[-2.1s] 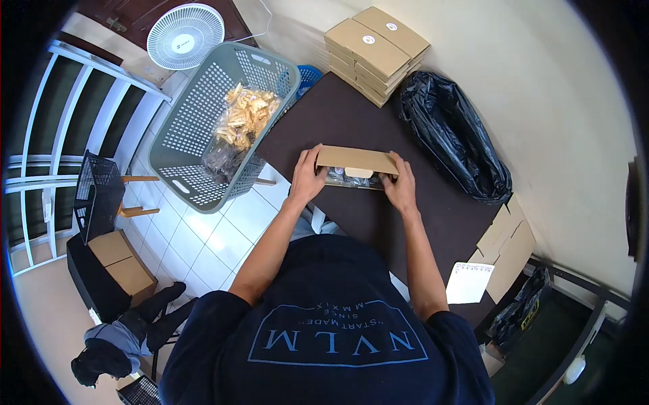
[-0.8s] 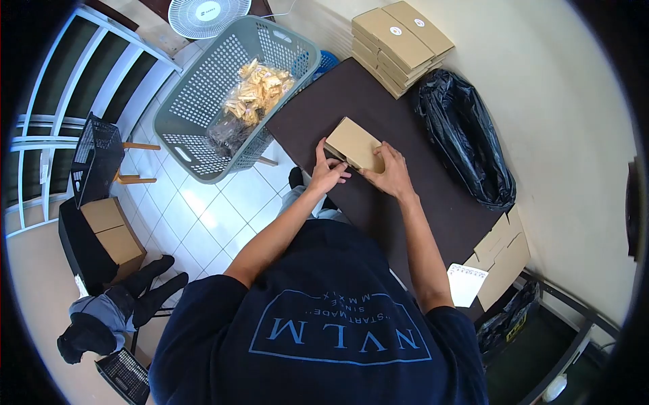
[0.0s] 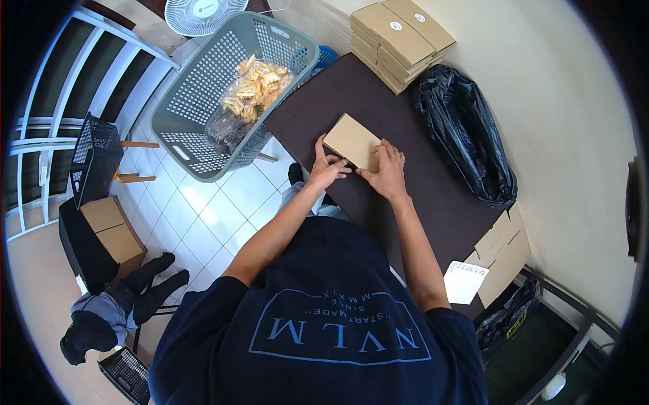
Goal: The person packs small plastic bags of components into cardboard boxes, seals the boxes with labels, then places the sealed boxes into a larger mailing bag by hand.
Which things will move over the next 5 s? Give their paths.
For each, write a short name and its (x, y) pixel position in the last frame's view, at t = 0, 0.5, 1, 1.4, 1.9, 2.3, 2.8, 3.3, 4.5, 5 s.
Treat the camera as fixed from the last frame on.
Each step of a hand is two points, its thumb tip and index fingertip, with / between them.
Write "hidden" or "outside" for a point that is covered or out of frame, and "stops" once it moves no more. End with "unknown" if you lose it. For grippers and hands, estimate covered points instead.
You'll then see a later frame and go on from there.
brown cardboard box: (354, 142) (354, 142) (355, 141) (355, 141) (354, 141) (354, 141) (368, 151) (373, 168) stops
left hand: (346, 159)/(322, 137) (345, 160)/(319, 136) (345, 160)/(320, 136) (344, 160)/(320, 135) (347, 159)/(322, 136) (347, 159)/(321, 136) (337, 144)/(332, 135) (341, 160)/(334, 150) stops
right hand: (361, 170)/(376, 150) (360, 172)/(376, 151) (362, 170)/(378, 149) (361, 169)/(376, 150) (361, 171)/(375, 151) (361, 172)/(376, 148) (385, 175)/(401, 170) (465, 253)/(464, 255) (452, 273)/(453, 274) (452, 274)/(451, 272)

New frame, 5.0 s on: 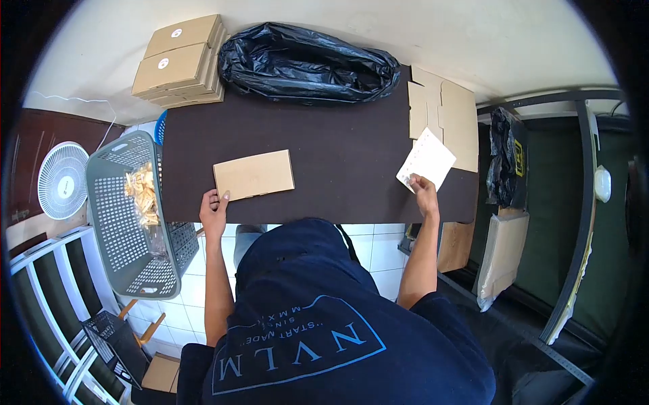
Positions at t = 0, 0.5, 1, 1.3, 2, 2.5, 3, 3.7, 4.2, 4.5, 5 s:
brown cardboard box: (255, 175) (255, 175) (255, 175) (255, 175) (255, 175) (255, 175) (255, 175) (255, 175) (254, 176) (256, 177) (321, 74)
round white sticker: (413, 178) (334, 157) (249, 178) (251, 175) (251, 173) (250, 174) (250, 174) (249, 175) (251, 174) (252, 177) (326, 70)
left hand: (226, 195)/(219, 192) (227, 199)/(218, 193) (244, 179)/(243, 176) (245, 176)/(246, 172) (244, 176)/(242, 172) (240, 176)/(237, 171) (238, 176)/(236, 170) (236, 177)/(236, 171) (212, 189)/(205, 186) (227, 190)/(212, 188) (251, 108)/(243, 99)
right hand: (411, 179)/(409, 177) (340, 159)/(340, 158) (252, 178)/(255, 177) (253, 174)/(256, 172) (257, 171)/(261, 171) (252, 165)/(263, 166) (251, 175)/(261, 168) (253, 167)/(261, 165) (290, 156)/(300, 153) (282, 171)/(292, 163) (363, 83)/(369, 80)

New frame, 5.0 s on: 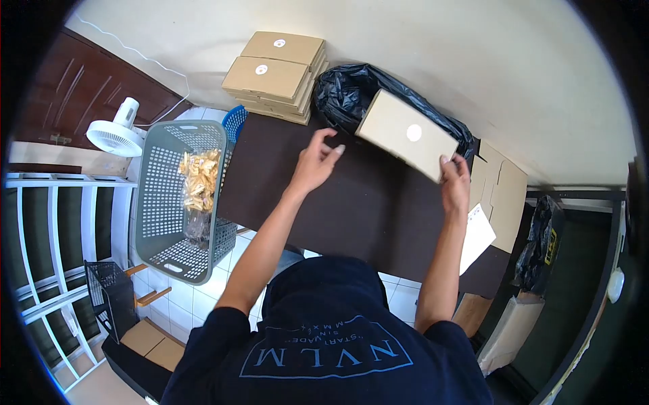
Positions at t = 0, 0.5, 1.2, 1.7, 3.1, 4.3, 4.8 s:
brown cardboard box: (408, 135) (383, 121) (332, 191) (339, 178) (345, 170) (347, 160) (347, 155)
round white sticker: (414, 133) (382, 118) (331, 187) (340, 175) hidden hidden hidden
large black plastic bag: (385, 106) (392, 116) (345, 198) (341, 196) (341, 188) (343, 180) (347, 177)
left hand: (341, 149)/(334, 136) (358, 144)/(361, 129) (300, 250)/(303, 241) (294, 244)/(294, 237) (293, 246)/(296, 242) (269, 204)/(286, 195) (298, 196)/(316, 194)
right hand: (443, 157)/(448, 153) (409, 126)/(410, 126) (361, 192)/(364, 189) (368, 189)/(370, 183) (331, 179)/(335, 152) (337, 169)/(342, 144) (332, 166)/(342, 141)

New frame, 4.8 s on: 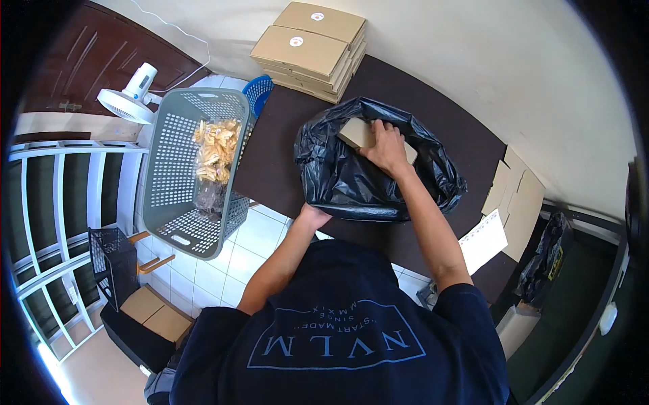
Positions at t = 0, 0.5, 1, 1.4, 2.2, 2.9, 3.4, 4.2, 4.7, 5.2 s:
large black plastic bag: (375, 164) (374, 162) (373, 163) (376, 165) (362, 169) stops
brown cardboard box: (298, 50) (298, 50) (298, 50) (298, 50) (298, 50) (327, 84) (362, 183) stops
left hand: (323, 179)/(341, 177) (320, 175)/(336, 174) (279, 173)/(290, 177) (329, 122)/(318, 111) (287, 97)/(285, 102) (283, 91)/(273, 86) (337, 183)/(325, 162) (336, 184)/(324, 162) (315, 127)/(317, 124) (291, 23)/(283, 23)
right hand: (362, 152)/(374, 127) (367, 154)/(374, 128) (377, 153)/(388, 131) (390, 171)/(405, 133) (390, 171)/(396, 153) (371, 100)/(381, 102) (391, 202)/(404, 188) (390, 195)/(400, 187) (394, 152)/(397, 152) (344, 37)/(361, 44)

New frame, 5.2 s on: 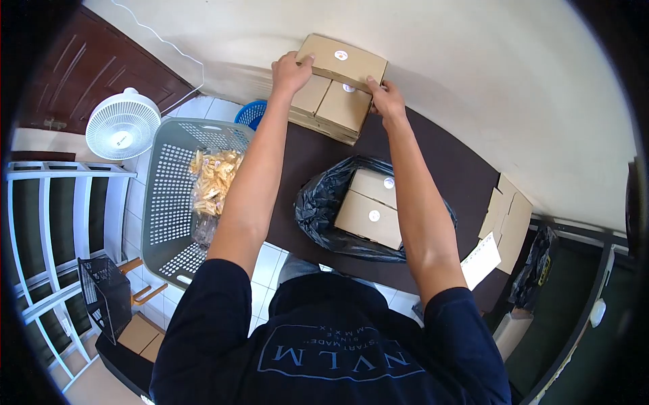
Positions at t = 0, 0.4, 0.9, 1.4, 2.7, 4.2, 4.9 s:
brown cardboard box: (341, 61) (387, 152) (366, 210) (363, 204) (360, 189) stops
brown cardboard box: (309, 94) (309, 94) (309, 94) (309, 94) (310, 78) (384, 206) (380, 202)
brown cardboard box: (344, 106) (344, 106) (344, 106) (344, 106) (352, 94) (412, 216) (411, 204)
left hand: (314, 59)/(302, 56) (354, 187)/(342, 180) (368, 232)/(368, 214) (369, 231)/(366, 207) (292, 95)/(284, 93) (368, 227)/(355, 205) (364, 222)/(356, 193)
right hand: (366, 79)/(379, 84) (434, 150)/(436, 138) (388, 185)/(389, 175) (384, 173)/(386, 163) (354, 121)/(371, 124) (405, 224)/(414, 215) (390, 219)/(398, 211)

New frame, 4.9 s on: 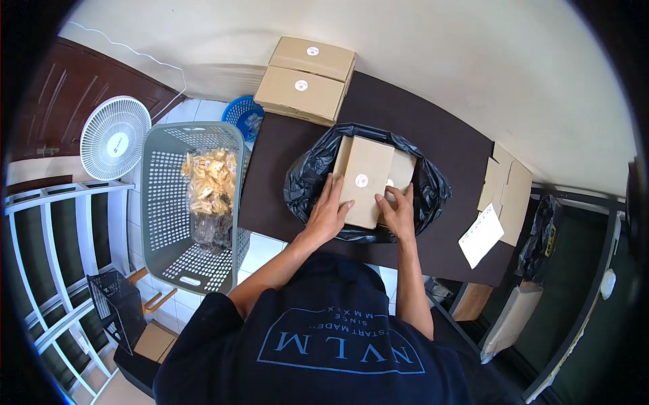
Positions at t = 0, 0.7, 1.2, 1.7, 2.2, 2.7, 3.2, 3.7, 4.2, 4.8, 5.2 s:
brown cardboard box: (365, 181) (352, 171) (406, 161) stops
brown cardboard box: (300, 91) (300, 91) (300, 91) (302, 92) (316, 87) (371, 197) (373, 202) (371, 208) (361, 202) (356, 203) (331, 182)
brown cardboard box: (312, 57) (312, 57) (312, 57) (313, 55) (327, 45) (392, 152) (423, 158) (410, 177) (404, 188) (391, 191) (389, 191)
left hand: (350, 202)/(340, 174) (340, 197)/(329, 168) (265, 64)/(258, 59) (277, 69)/(270, 56) (285, 59)/(275, 46) (355, 167)/(346, 140) (363, 179)/(348, 142) (368, 183)/(367, 155) (354, 183)/(344, 158) (340, 168)/(327, 150) (320, 131)/(319, 122)
right hand: (378, 197)/(386, 188) (366, 196)/(379, 183) (333, 81)/(356, 75) (329, 74)/(353, 71) (352, 66)/(373, 64) (417, 190)/(424, 187) (464, 182)/(469, 181) (445, 156)/(442, 152) (440, 162)/(438, 158) (412, 169)/(424, 157) (409, 175)/(419, 176)

